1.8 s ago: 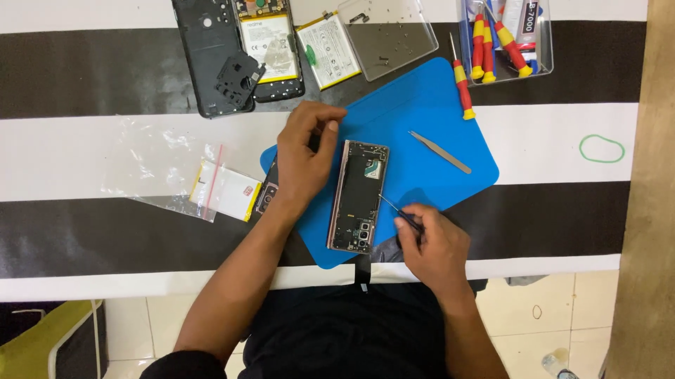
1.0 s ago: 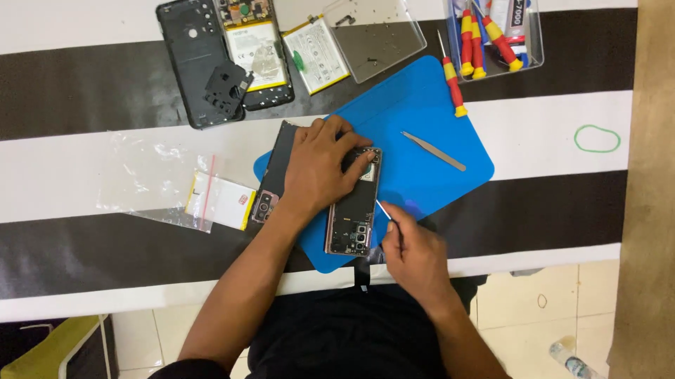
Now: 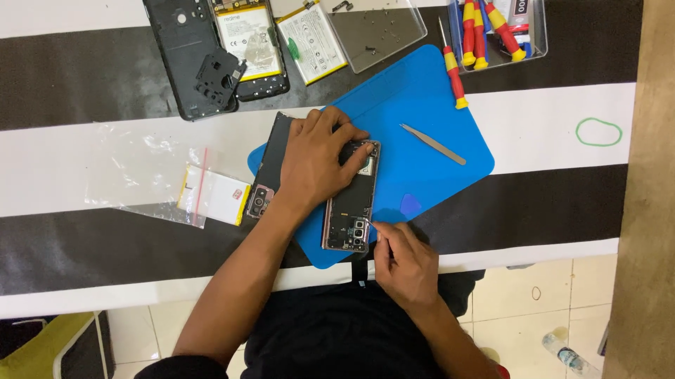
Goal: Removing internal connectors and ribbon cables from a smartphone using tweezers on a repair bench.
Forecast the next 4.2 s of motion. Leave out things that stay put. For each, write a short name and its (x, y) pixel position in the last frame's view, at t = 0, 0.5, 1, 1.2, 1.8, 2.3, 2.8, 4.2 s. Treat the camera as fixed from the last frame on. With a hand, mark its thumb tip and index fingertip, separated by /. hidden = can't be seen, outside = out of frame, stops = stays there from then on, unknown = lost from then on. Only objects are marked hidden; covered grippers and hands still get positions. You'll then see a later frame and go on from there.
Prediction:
small black screwdriver: (385, 240) (386, 244) (385, 245) (384, 244) (386, 240) (386, 240) (386, 240) (386, 219)
right hand: (383, 234)/(374, 219) (382, 237)/(375, 227) (378, 233)/(375, 230) (378, 227)/(374, 232) (383, 232)/(379, 233) (382, 229)/(380, 243) (382, 228)/(381, 239) (378, 215)/(379, 218)

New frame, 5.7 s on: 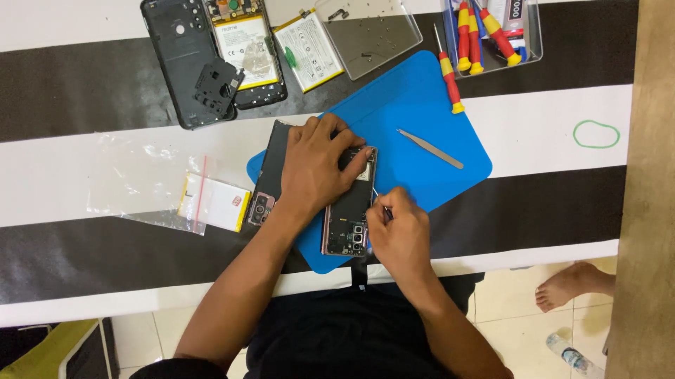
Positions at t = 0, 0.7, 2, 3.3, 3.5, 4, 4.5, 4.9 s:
small black screwdriver: (385, 208) (386, 206) (388, 192) (392, 171) (391, 172) (392, 186) (391, 202) (390, 204)
right hand: (380, 205)/(381, 211) (381, 199)/(381, 206) (384, 177)/(381, 190) (385, 159)/(388, 162) (384, 164)/(388, 174) (385, 178)/(390, 191) (383, 195)/(388, 202) (381, 195)/(385, 204)

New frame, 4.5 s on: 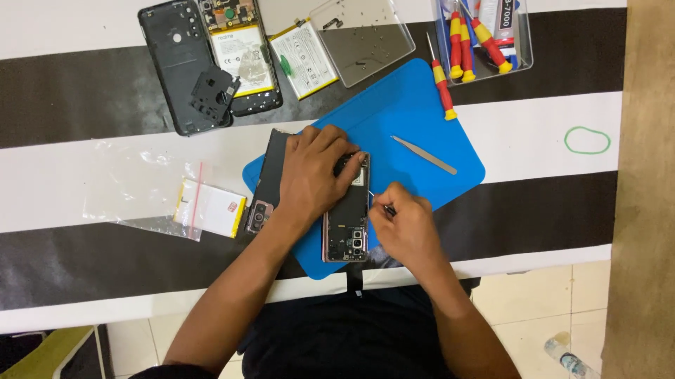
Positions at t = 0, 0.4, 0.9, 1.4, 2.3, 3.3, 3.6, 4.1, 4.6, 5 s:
small black screwdriver: (386, 207) (386, 209) (384, 220) (384, 212) (386, 174) (387, 177) (387, 196) (384, 198) stops
right hand: (378, 200)/(383, 207) (377, 201)/(380, 209) (376, 214)/(379, 221) (377, 207)/(379, 215) (380, 161)/(381, 172) (379, 169)/(383, 180) (379, 190)/(384, 200) (378, 188)/(379, 202) (377, 198)/(382, 209) (378, 197)/(379, 201)

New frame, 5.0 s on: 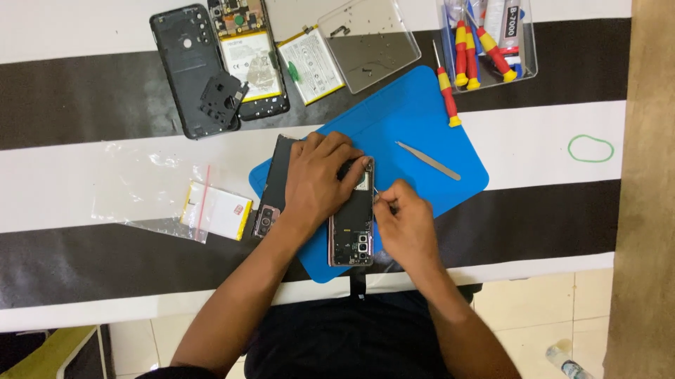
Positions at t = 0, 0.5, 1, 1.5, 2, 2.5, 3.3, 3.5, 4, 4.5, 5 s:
small black screwdriver: (390, 206) (389, 205) (389, 217) (386, 222) (388, 223) (387, 222) (387, 212) (389, 201) (390, 183) (389, 191) (389, 189)
right hand: (382, 201)/(384, 205) (381, 198)/(380, 204) (382, 211)/(379, 212) (378, 214)/(376, 209) (381, 217)/(383, 213) (381, 216)/(383, 212) (381, 205)/(383, 204) (382, 191)/(383, 192) (384, 176)/(385, 180) (385, 181)/(385, 192) (381, 177)/(386, 193)

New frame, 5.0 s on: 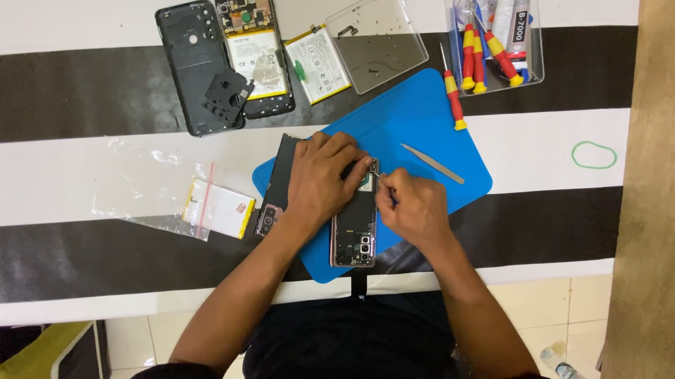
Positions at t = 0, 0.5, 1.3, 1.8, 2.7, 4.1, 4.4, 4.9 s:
opened bronze smartphone: (353, 213) (355, 214) (354, 212) (353, 213) (354, 213) (339, 205) stops
small black screwdriver: (391, 192) (393, 193) (395, 186) (391, 186) (398, 183) (410, 210) stops
metal tweezers: (432, 164) (432, 164) (432, 164) (432, 164) (432, 164) (413, 195) (415, 194) (416, 190)
left hand: (371, 159)/(364, 161) (370, 158)/(363, 160) (370, 159)/(363, 161) (371, 158)/(363, 161) (370, 161)/(365, 153) (320, 254)/(325, 204) (315, 247)/(322, 219) (315, 247)/(319, 227)
right hand: (383, 179)/(388, 196) (387, 177)/(390, 195) (388, 174)/(391, 187) (385, 173)/(389, 187) (393, 171)/(394, 184) (415, 192)/(404, 189) (412, 187)/(407, 186) (415, 175)/(409, 185)

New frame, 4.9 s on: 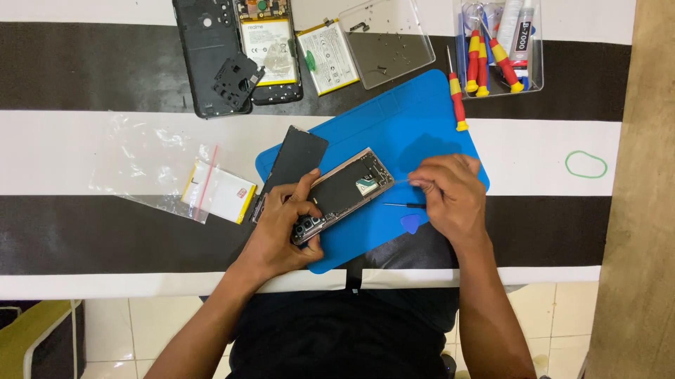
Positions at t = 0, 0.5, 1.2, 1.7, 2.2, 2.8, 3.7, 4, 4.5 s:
metal tweezers: (418, 182) (418, 204) (406, 245) (422, 244) (394, 202) (409, 217) (360, 265) (430, 228) (453, 183)
left hand: (313, 235)/(319, 214) (343, 226)/(346, 195) (386, 252)/(385, 252) (333, 263)/(331, 259) (230, 250)/(234, 250) (175, 243)/(175, 236) (322, 262)/(321, 268) (264, 250)/(269, 262) (278, 242)/(266, 221)
right hand: (417, 169)/(411, 177) (413, 196)/(411, 200) (414, 246)/(403, 247) (415, 248)/(417, 237) (393, 202)/(388, 200) (404, 207)/(395, 213) (372, 263)/(360, 263) (419, 224)/(421, 218) (440, 194)/(450, 177)

